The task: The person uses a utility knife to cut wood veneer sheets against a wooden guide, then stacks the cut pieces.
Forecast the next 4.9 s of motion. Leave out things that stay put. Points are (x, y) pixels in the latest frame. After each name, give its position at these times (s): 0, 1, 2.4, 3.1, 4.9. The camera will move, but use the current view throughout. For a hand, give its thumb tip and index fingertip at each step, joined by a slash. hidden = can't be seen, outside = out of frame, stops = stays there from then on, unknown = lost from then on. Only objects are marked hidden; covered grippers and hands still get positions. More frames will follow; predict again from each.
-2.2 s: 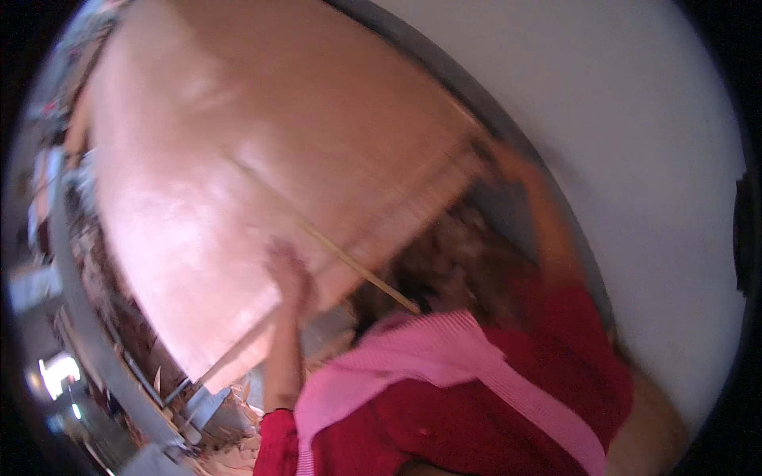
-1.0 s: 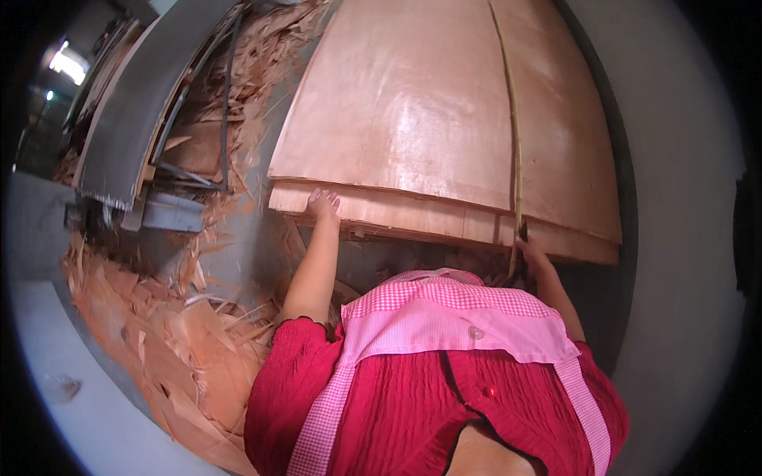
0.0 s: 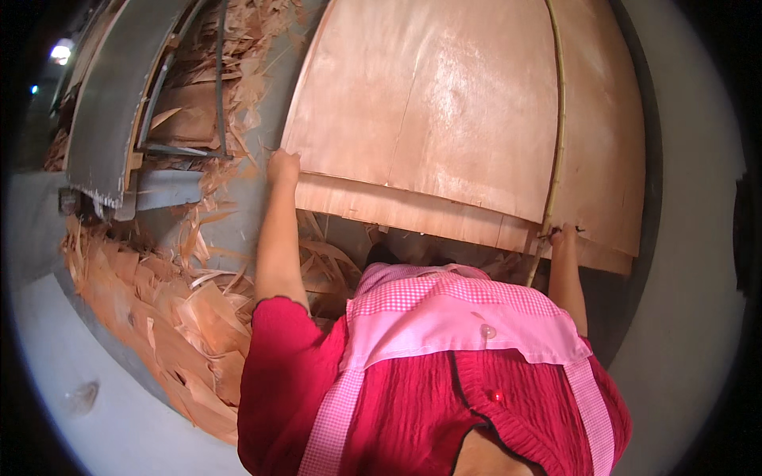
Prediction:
black utility knife: (571, 230) (571, 221) (402, 165) (406, 162) (496, 217)
large wood veneer sheet: (464, 107) (465, 133) (460, 138) (460, 143) (467, 137)
left hand: (293, 155)/(282, 156) (301, 158)/(303, 158) (353, 167)/(353, 170) (391, 165)/(384, 144) (372, 185)/(372, 155)
right hand: (565, 218)/(562, 217) (562, 210)/(560, 211) (394, 182)/(401, 167) (396, 172)/(400, 166) (490, 225)/(490, 206)

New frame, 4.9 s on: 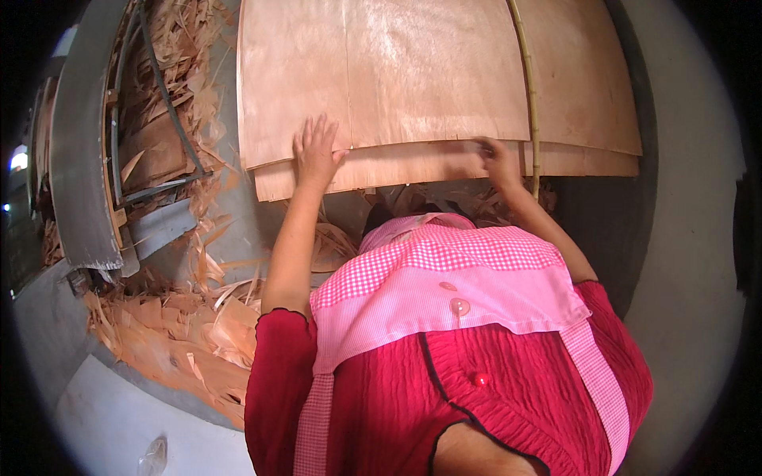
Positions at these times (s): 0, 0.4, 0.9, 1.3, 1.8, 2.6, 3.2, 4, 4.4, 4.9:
black utility knife: (483, 148) (366, 135) (367, 139) (387, 116) (375, 130) (547, 94) (513, 80) (453, 80) (454, 54) (180, 227)
large wood veneer sheet: (429, 74) (425, 78) (422, 77) (411, 64) (417, 64) (459, 33) (472, 46) (458, 27) (28, 271) (28, 271)
left hand: (345, 153)/(335, 123) (344, 151)/(334, 116) (341, 139)/(341, 133) (328, 130)/(297, 122) (252, 144)/(248, 150) (384, 94)/(375, 71) (445, 105)/(435, 70) (440, 106)/(426, 70) (308, 202)/(292, 180) (227, 305)/(223, 298)
right hand: (480, 157)/(475, 138) (369, 149)/(368, 131) (372, 147)/(367, 128) (372, 122)/(372, 112) (364, 135)/(369, 123) (538, 66)/(539, 72) (510, 82)/(510, 77) (452, 84)/(452, 84) (434, 60)/(428, 59) (182, 238)/(183, 235)

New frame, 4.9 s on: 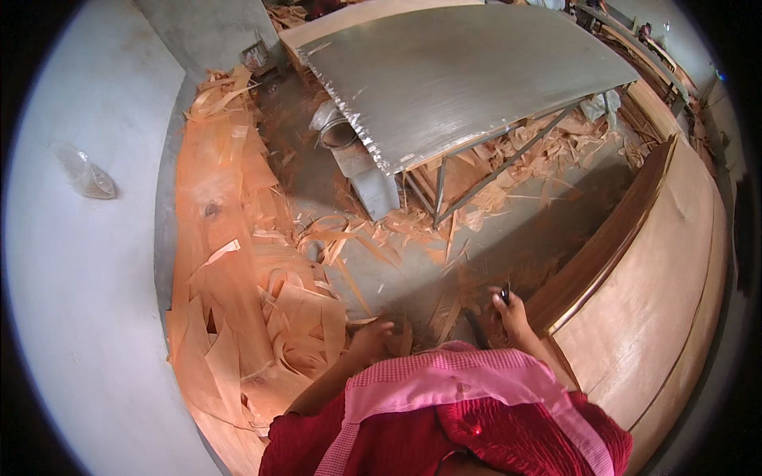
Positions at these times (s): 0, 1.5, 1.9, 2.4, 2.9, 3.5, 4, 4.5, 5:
black utility knife: (506, 293) (315, 131) (320, 132) (330, 155) (343, 153) (344, 146) (326, 146) (450, 318) (519, 443)
long white tape strip: hidden (311, 134) (289, 160) (321, 165) (321, 148) (341, 147) (319, 142) (441, 275) (499, 403)
left hand: (391, 337)/(393, 328) (316, 143)/(316, 148) (288, 158)/(289, 160) (317, 157)/(320, 159) (315, 145)/(318, 150) (348, 150)/(347, 154) (316, 153)/(318, 151) (440, 240)/(445, 245) (520, 384)/(518, 390)
right hand: (496, 297)/(491, 292) (312, 133)/(315, 131) (318, 134)/(322, 131) (323, 156)/(320, 162) (332, 150)/(332, 152) (341, 147)/(348, 143) (318, 149)/(323, 143) (438, 320)/(442, 318) (515, 428)/(522, 423)

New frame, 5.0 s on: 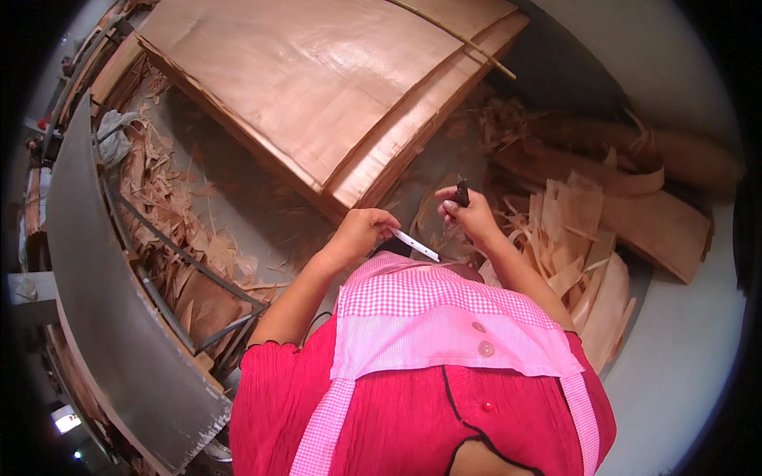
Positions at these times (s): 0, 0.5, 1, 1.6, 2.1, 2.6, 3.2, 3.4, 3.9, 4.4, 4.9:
black utility knife: (462, 194) (433, 121) (424, 6) (447, 37) (440, 47) (395, 61) (390, 59) (394, 57) (395, 60) (391, 63) (399, 53)
large wood veneer sheet: (327, 65) (351, 73) (377, 38) stops
long white tape strip: (414, 244) (429, 140) (451, 2) (446, 10) stops
left hand: (386, 228)/(393, 226) (327, 169)/(309, 176) (316, 101)/(306, 105) (385, 40)/(369, 33) (402, 66)/(384, 55) stops
right hand: (443, 208)/(435, 199) (426, 132)/(426, 132) (427, 8)/(415, 3) (428, 25)/(431, 27) (434, 50)/(435, 54) (400, 59)/(400, 61) stops

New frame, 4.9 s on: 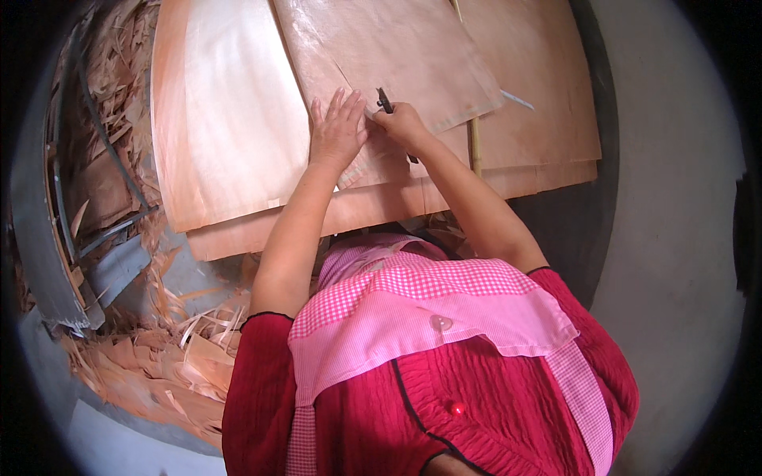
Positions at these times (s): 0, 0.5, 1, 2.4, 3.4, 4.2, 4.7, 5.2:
black utility knife: (387, 106) (379, 102) (425, 117) (388, 120) (545, 155) (425, 105) (429, 108) (410, 101)
large wood veneer sheet: (393, 62) (395, 62) (396, 69) (400, 71) (397, 60) (405, 61) (407, 61) (410, 56)
long white tape strip: (517, 100) (517, 100) (517, 100) (517, 100) (534, 134) (409, 102) (412, 106) (398, 111)
short white tape piece: (369, 115) (367, 111) (397, 107) (380, 129) (406, 123) stops
left hand: (365, 130)/(363, 101) (363, 131)/(362, 95) (371, 132)/(356, 101) (394, 169)/(381, 137) (369, 159)/(360, 131) (381, 138)/(381, 111) (383, 130)/(390, 100) (385, 130)/(392, 93)
right hand: (374, 115)/(379, 125) (370, 112)/(379, 112) (401, 114)/(402, 118) (387, 134)/(397, 129) (528, 139)/(526, 137) (403, 95)/(399, 101) (407, 96)/(405, 100) (394, 109)/(396, 115)

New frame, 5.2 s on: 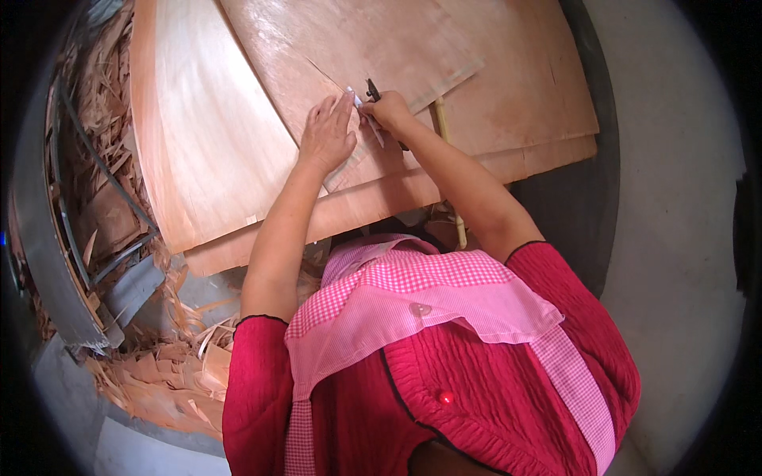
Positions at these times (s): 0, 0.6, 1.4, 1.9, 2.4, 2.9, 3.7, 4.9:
black utility knife: (376, 98) (383, 99) (371, 99) (382, 122) (385, 132) (389, 124) (293, 202) (396, 185)
large wood veneer sheet: (363, 54) (359, 53) (361, 48) (358, 51) (357, 52) (357, 43) (326, 94) (319, 113)
left hand: (351, 132)/(350, 95) (349, 115)/(348, 92) (345, 115)/(353, 97) (350, 115)/(354, 98) (366, 125)/(355, 96) (366, 128)/(353, 97) (263, 261)/(206, 250) (267, 189)/(245, 179)
right hand: (361, 109)/(364, 115) (364, 103)/(368, 107) (359, 111)/(363, 122) (368, 134)/(371, 145) (370, 140)/(369, 146) (402, 131)/(407, 127) (274, 229)/(250, 215) (375, 188)/(376, 193)

